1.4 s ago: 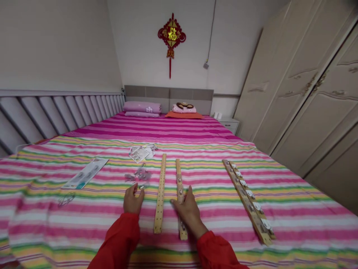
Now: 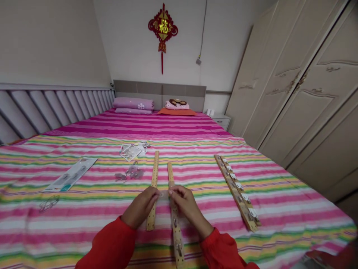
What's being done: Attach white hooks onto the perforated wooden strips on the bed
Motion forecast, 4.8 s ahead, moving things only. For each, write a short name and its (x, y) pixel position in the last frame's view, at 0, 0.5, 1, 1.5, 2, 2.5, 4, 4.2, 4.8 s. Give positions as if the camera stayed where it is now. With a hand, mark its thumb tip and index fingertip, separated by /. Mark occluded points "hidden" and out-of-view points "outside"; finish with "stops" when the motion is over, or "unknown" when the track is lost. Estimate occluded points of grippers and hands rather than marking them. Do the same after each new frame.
clear adhesive hook: (163, 195) (169, 193) (172, 187) (171, 174) stops
clear adhesive hook: (121, 176) (121, 176) (121, 176) (121, 176) (121, 176) (121, 176) (121, 176) (121, 176) (127, 170)
left hand: (158, 195)/(160, 198) (165, 189)/(167, 188) (170, 185)/(169, 184) (169, 173)/(168, 174) (168, 175)/(167, 175) (167, 176)/(167, 177) (148, 174)/(151, 170) (130, 179)/(133, 172) (130, 173)/(132, 176)
right hand: (169, 191)/(169, 193) (173, 190)/(175, 193) (174, 180)/(176, 183) (174, 170)/(175, 172) (173, 172)/(174, 173) (173, 174)/(174, 174) (175, 173)/(173, 171) (175, 172)/(173, 174) (175, 172)/(174, 178)

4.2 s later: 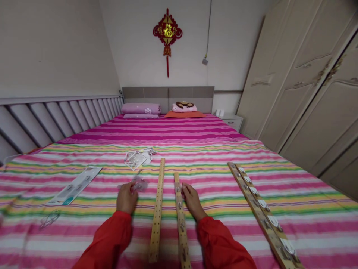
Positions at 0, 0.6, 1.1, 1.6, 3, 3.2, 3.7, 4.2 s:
clear adhesive hook: (123, 187) (130, 181) (132, 183) (153, 183) (179, 180) (177, 173) (176, 176) (177, 177)
left hand: (134, 191)/(137, 183) (134, 185)/(136, 187) (133, 184)/(131, 183) (156, 183)/(156, 186) (180, 180)/(177, 181) (178, 175)/(175, 175) (176, 177)/(174, 175) (175, 178)/(174, 177)
right hand: (183, 185)/(180, 187) (183, 185)/(181, 191) (183, 185)/(181, 191) (184, 184)/(182, 188) (181, 174)/(180, 173) (180, 173)/(180, 172) (179, 176)/(179, 175) (179, 177)/(179, 176)

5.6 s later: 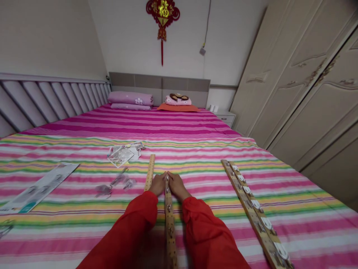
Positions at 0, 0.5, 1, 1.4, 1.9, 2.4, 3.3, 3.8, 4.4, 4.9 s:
wooden strip with clear hooks: (169, 220) (169, 220) (169, 220) (169, 220) (170, 220) (207, 206) (241, 211) (242, 218) stops
perforated light wooden strip: (148, 182) (148, 182) (148, 182) (148, 182) (148, 182) (148, 182) (148, 182) (148, 182) (145, 201) (151, 212)
clear adhesive hook: (168, 191) (168, 191) (168, 191) (168, 191) (168, 189) (199, 176) (226, 179) stops
clear adhesive hook: (167, 178) (167, 179) (167, 179) (167, 179) (167, 178) (195, 165) (222, 168) stops
left hand: (167, 178)/(171, 177) (166, 179)/(164, 172) (127, 208)/(130, 204) (125, 215)/(130, 209) (125, 214)/(129, 209) (127, 213)/(129, 207) (126, 213)/(129, 209) (124, 215)/(128, 210) stops
right hand: (168, 176)/(163, 174) (172, 177)/(171, 172) (189, 220)/(187, 212) outside outside outside outside outside (141, 246)/(149, 214) (150, 250)/(158, 223)

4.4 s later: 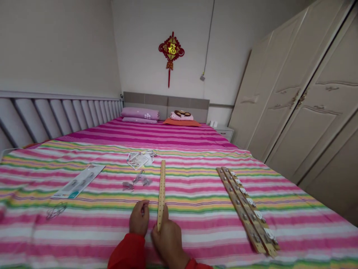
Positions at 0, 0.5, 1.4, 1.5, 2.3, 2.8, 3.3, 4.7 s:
perforated light wooden strip: (162, 195) (168, 202) (169, 206) stops
clear adhesive hook: (147, 182) (147, 182) (148, 188) (147, 191) (158, 211) (170, 229) (174, 232) (172, 231)
clear adhesive hook: hidden (147, 182) (149, 187) (150, 190) (160, 208) stops
left hand: (146, 204)/(149, 203) (147, 204)/(148, 202) (146, 192)/(144, 191) (146, 196)/(143, 195) (156, 214)/(155, 212) (165, 231)/(166, 227) (172, 242)/(170, 248) (171, 226)/(165, 225)
right hand: (161, 227)/(166, 204) (168, 231)/(173, 212) (173, 224)/(172, 217) (174, 223)/(173, 217) (174, 221)/(173, 214) (176, 227)/(173, 223) (181, 226)/(180, 229) (176, 228)/(176, 231)

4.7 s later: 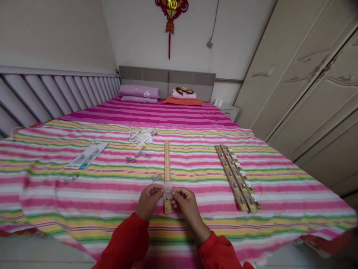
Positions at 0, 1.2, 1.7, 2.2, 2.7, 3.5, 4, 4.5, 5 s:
clear adhesive hook: (157, 177) (157, 177) (157, 177) (157, 177) (156, 177) (169, 185) (165, 181) (169, 182) (169, 182)
left hand: (167, 190)/(162, 189) (167, 193)/(164, 195) (168, 188)/(165, 196) (168, 184)/(164, 194) (154, 177)/(150, 177) (162, 191)/(167, 190) (163, 186)/(160, 185) (167, 187)/(167, 190) (166, 185)/(165, 186)
right hand: (171, 191)/(172, 193) (171, 193)/(173, 197) (168, 196)/(170, 206) (169, 196)/(171, 207) (175, 195)/(175, 207) (181, 177)/(175, 183) (178, 182)/(174, 180) (173, 182)/(170, 185) (173, 180)/(173, 186)

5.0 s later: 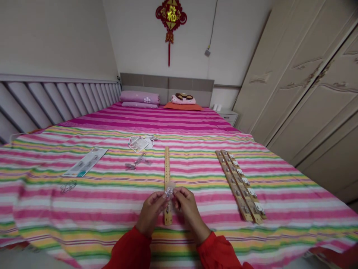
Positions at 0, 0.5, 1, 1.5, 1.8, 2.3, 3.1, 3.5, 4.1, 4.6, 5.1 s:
clear adhesive hook: (167, 209) (167, 209) (167, 209) (167, 209) (167, 209) (167, 209) (167, 209) (167, 209) (167, 209) (167, 209) (168, 219)
left hand: (166, 194)/(166, 195) (167, 195)/(166, 196) (162, 200)/(165, 198) (167, 206)/(168, 200) (166, 190)/(166, 189) (166, 186)/(165, 186) (166, 186)/(165, 187) (166, 187)/(165, 187) (167, 190)/(168, 183) (167, 191)/(168, 182) (167, 197)/(169, 186)
right hand: (174, 189)/(174, 196) (173, 189)/(173, 195) (172, 191)/(172, 195) (175, 188)/(176, 196) (172, 187)/(173, 191) (172, 184)/(171, 186) (170, 184)/(170, 185) (170, 184)/(171, 183) (171, 189)/(166, 182) (171, 190)/(166, 180) (172, 194)/(166, 185)

